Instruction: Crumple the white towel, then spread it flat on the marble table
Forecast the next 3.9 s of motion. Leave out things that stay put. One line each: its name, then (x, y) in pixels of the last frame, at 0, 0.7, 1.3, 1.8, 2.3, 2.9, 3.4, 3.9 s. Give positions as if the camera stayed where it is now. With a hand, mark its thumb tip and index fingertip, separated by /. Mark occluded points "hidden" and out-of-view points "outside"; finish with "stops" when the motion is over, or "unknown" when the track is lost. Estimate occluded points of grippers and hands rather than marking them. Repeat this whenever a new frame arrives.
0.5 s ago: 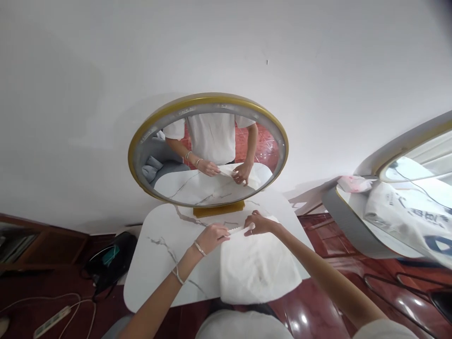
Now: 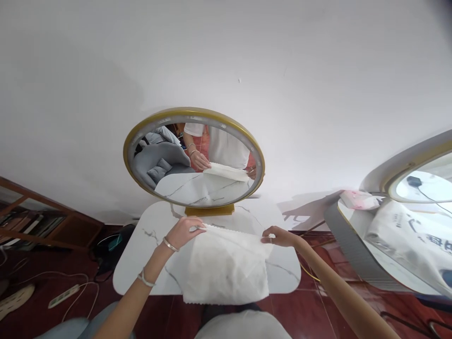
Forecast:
white towel: (226, 266) (232, 263) (219, 151) (212, 155) (189, 150) (215, 162) (224, 171) (228, 198)
left hand: (207, 229)/(206, 231) (196, 227)/(191, 229) (172, 107)/(177, 107) (203, 123)/(207, 110) (164, 106)/(173, 107) (253, 139)/(241, 132) (247, 172)/(260, 169) (222, 191)/(230, 189)
right hand: (260, 240)/(266, 245) (274, 228)/(272, 221) (267, 129)/(288, 111) (238, 137)/(239, 124) (197, 109)/(195, 109) (252, 146)/(254, 133) (240, 185)/(251, 174) (240, 201)/(232, 197)

